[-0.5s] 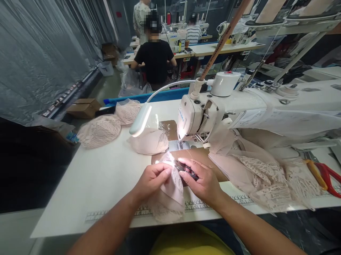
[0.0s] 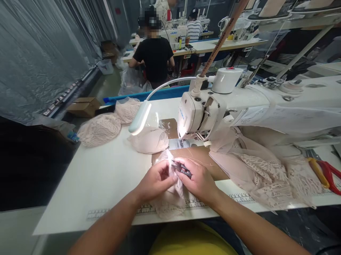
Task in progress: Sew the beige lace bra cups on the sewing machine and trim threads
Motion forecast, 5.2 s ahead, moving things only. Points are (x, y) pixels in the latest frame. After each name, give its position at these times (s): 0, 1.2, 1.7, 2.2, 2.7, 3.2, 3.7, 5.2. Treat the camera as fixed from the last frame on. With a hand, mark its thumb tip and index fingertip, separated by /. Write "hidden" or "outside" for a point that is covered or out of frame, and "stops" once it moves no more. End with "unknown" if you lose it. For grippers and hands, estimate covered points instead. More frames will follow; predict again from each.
beige lace bra cup: (170, 190) hidden hidden (189, 179) (169, 178) (168, 178) (169, 178) (174, 183)
small dark thread snips: (182, 169) hidden hidden (189, 166) (182, 168) (181, 168) (180, 167) (184, 170)

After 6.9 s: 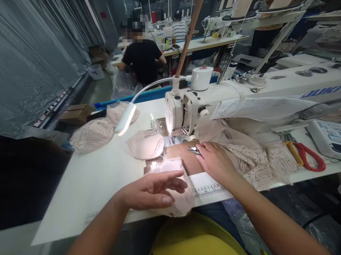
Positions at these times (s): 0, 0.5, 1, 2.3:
beige lace bra cup: (173, 183) (178, 191) (168, 181) (181, 165)
left hand: (169, 198)/(183, 171) (181, 176)/(185, 170) (164, 163)/(164, 156) (173, 159)/(178, 152)
right hand: (199, 154)/(196, 147) (191, 166)/(181, 157) (189, 171)/(183, 169) (182, 154)/(177, 155)

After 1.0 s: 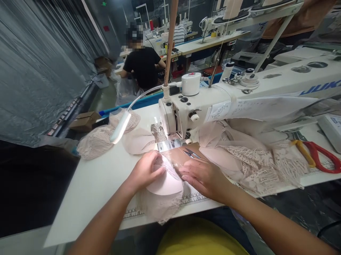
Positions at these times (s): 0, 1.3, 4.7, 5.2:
beige lace bra cup: (165, 186) (179, 169) (159, 161) (162, 160)
left hand: (163, 167)/(163, 160) (172, 163)/(177, 156) (160, 166)/(165, 155) (167, 166)/(165, 159)
right hand: (186, 175)/(181, 173) (182, 158)/(177, 159) unknown

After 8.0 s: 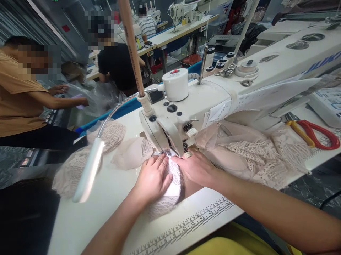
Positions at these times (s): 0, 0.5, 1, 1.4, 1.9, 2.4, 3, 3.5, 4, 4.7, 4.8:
beige lace bra cup: (168, 188) (167, 184) (164, 178) (163, 174) (163, 173) (161, 172) (161, 172) (161, 171) (162, 171) (162, 177) (162, 177)
left hand: (171, 174)/(168, 157) (170, 172)/(168, 156) (166, 173)/(169, 165) (172, 179)/(173, 164) (171, 175)/(171, 161) (170, 176)/(171, 163) (170, 177)/(171, 163) (170, 176)/(170, 161) (171, 172)/(171, 159) (168, 168)/(173, 160) (168, 168)/(172, 159)
right hand: (180, 162)/(177, 163) (181, 160)/(174, 159) (185, 158)/(175, 157) (182, 164)/(173, 164) (183, 163)/(172, 161) (188, 185)/(186, 194) (190, 188)/(186, 193) (182, 167)/(173, 166) (181, 163)/(174, 162) stops

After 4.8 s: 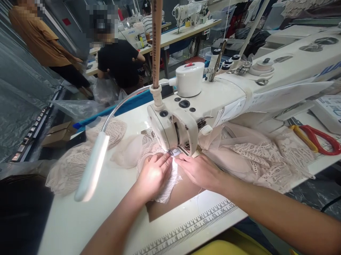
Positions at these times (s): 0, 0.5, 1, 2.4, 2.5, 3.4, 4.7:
beige lace bra cup: (164, 177) (164, 175) (160, 168) (161, 167) (161, 167) (161, 166) (157, 162)
left hand: (170, 167)/(174, 159) (167, 168)/(169, 157) (166, 172)/(165, 179) (170, 179)/(173, 164) (170, 179)/(173, 164) (165, 175)/(172, 164) (165, 180)/(180, 176)
right hand: (184, 164)/(178, 164) (184, 163)/(176, 163) (187, 163)/(181, 166) (187, 163)/(176, 160) (187, 165)/(175, 162) (190, 164)/(176, 162) (187, 173)/(178, 176)

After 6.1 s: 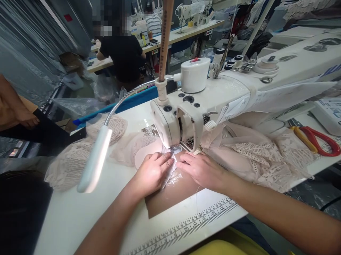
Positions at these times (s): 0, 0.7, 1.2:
left hand: (166, 170)/(175, 160) (163, 163)/(171, 154) (163, 164)/(168, 153)
right hand: (188, 165)/(181, 167) (188, 162)/(175, 159) (187, 160)/(175, 158)

